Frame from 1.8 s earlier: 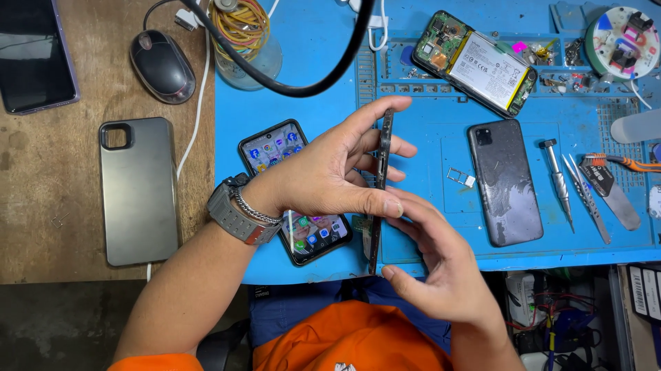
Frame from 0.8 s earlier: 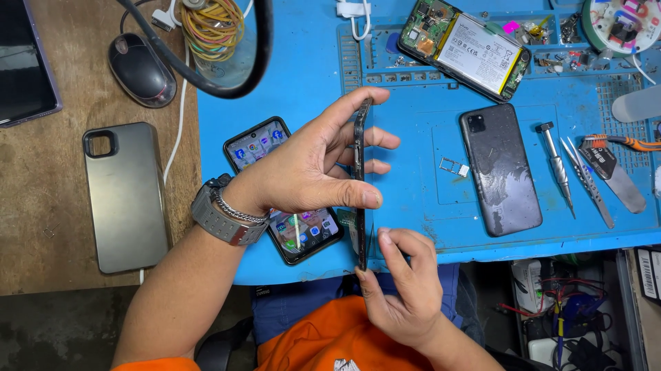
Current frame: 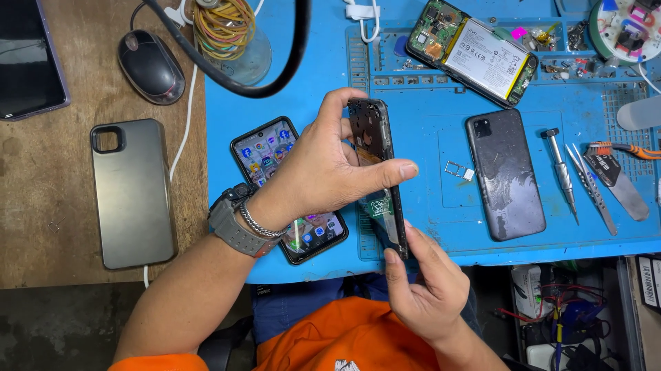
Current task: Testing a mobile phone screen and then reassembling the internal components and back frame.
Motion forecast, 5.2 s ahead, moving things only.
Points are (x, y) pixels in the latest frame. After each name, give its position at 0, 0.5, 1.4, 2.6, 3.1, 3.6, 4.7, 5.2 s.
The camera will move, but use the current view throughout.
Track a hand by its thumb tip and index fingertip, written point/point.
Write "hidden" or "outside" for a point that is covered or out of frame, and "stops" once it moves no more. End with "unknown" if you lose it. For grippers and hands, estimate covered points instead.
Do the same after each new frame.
opened phone with loose screen and exposed battery: (380, 179) (380, 186) (408, 173) (413, 169) (435, 159) (424, 153) (394, 147) (412, 154)
left hand: (410, 169)/(371, 102) (405, 169)/(366, 115) (390, 149)/(386, 99) (414, 235)/(413, 138) (396, 192)/(401, 130) (406, 228)/(398, 112) (395, 224)/(398, 182) (392, 226)/(408, 111)
right hand: (391, 253)/(409, 227) (396, 248)/(408, 220) (395, 244)/(443, 185) (431, 172)/(422, 173) (402, 165)/(397, 161) (401, 165)/(401, 154) (419, 162)/(415, 161) (418, 157)/(411, 163)

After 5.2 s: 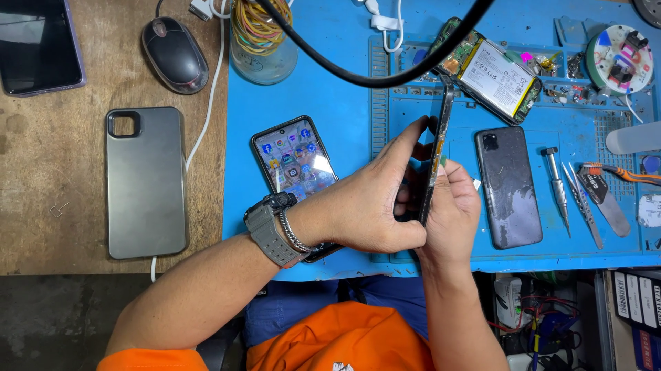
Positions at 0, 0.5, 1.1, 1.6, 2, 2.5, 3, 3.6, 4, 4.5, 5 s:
opened phone with loose screen and exposed battery: (435, 160) (433, 161) (432, 158) (419, 157) (409, 159) (413, 160) (434, 177) (460, 177) (467, 188) (467, 185) (506, 244)
left hand: (418, 226)/(438, 119) (417, 224)/(438, 116) (415, 221)/(434, 110) (404, 210)/(416, 80) (395, 190)/(421, 76) (395, 183)/(401, 115) (432, 184)/(420, 106) (441, 195)/(421, 118) (465, 227)/(436, 136) (475, 236)/(434, 140) (452, 239)/(474, 236)
right hand: (436, 163)/(427, 168) (434, 164)/(425, 166) (436, 165)/(426, 166) (402, 224)/(417, 153) (402, 232)/(422, 160) (403, 229)/(424, 165) (450, 241)/(442, 172) (497, 228)/(467, 166) (510, 226)/(479, 165) (505, 227)/(482, 160) (534, 245)/(502, 189)

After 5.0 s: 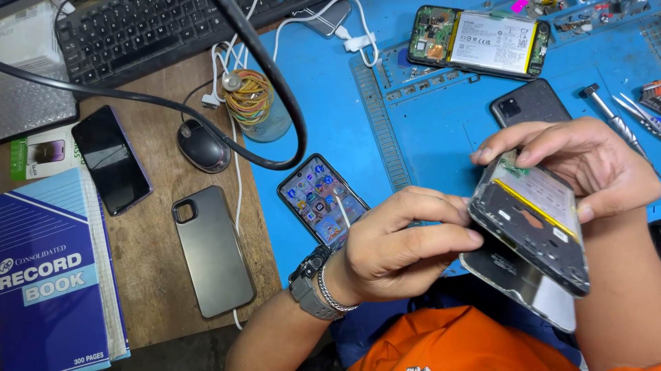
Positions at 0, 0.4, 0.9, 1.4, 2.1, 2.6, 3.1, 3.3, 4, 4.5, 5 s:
opened phone with loose screen and exposed battery: (529, 229) (543, 240) (530, 231) (458, 164) (444, 162) (399, 190) (364, 197) (360, 200) (363, 196) (395, 174) (402, 173)
left hand: (457, 243)/(473, 237) (461, 265)/(487, 250) (462, 254)/(475, 244) (469, 239)/(411, 132) (422, 171)/(398, 125) (307, 162)/(359, 122) (259, 165)/(344, 119) (256, 164)/(343, 119) (269, 153)/(351, 116) (308, 137)/(354, 123) (308, 136)/(364, 114)
right hand: (577, 215)/(520, 165) (586, 213)/(524, 175) (580, 215)/(520, 174) (512, 196)/(482, 138) (501, 192)/(467, 146) (568, 170)/(476, 131) (534, 167)/(464, 129) (531, 167)/(464, 130) (503, 175)/(495, 123) (506, 223)/(487, 189) (522, 219)/(503, 191)

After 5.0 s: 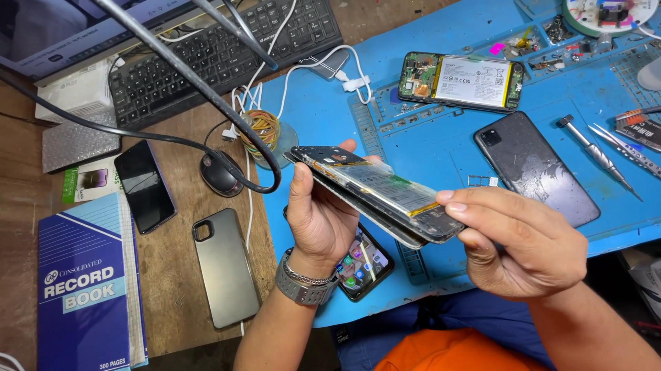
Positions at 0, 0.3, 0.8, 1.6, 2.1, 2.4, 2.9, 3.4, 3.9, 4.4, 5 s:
opened phone with loose screen and exposed battery: (374, 196) (383, 181) (379, 187) (397, 194) (413, 197) (398, 203) (444, 174) (452, 165) (457, 172) (455, 167) (452, 172)
left hand: (299, 166)/(347, 147) (312, 163)/(337, 151) (312, 168)/(331, 143) (358, 170)/(341, 133) (351, 221)/(353, 141) (367, 211)/(358, 144) (332, 208)/(292, 209) (383, 282)/(363, 180) (313, 204)/(296, 208) (324, 219)/(303, 206) (329, 219)/(306, 203)
right hand: (467, 234)/(455, 211) (477, 198)/(463, 184) (474, 214)/(459, 195) (452, 238)/(435, 199) (458, 221)/(447, 187) (441, 255)/(429, 203) (464, 239)/(437, 191) (467, 238)/(442, 188) (473, 241)/(448, 187) (465, 239)/(445, 184) (461, 239)/(444, 190)

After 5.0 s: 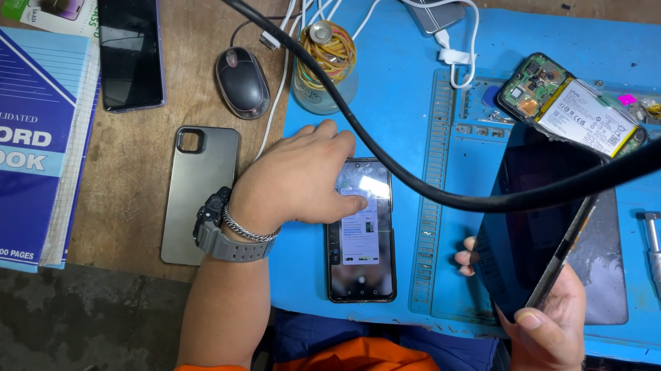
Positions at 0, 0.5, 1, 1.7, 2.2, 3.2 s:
opened phone with loose screen and exposed battery: (537, 225) (534, 215) (549, 212) (556, 216) (535, 223) (460, 201)
left hand: (361, 206)/(339, 172) (359, 211)/(339, 170) (354, 217)/(337, 169) (350, 149)/(344, 157) (474, 239)/(472, 156) (466, 207)/(465, 156)
right hand: (522, 308)/(502, 233) (526, 300)/(507, 224) (543, 298)/(508, 227) (544, 305)/(514, 228) (510, 304)/(496, 242) (494, 290)/(491, 230)

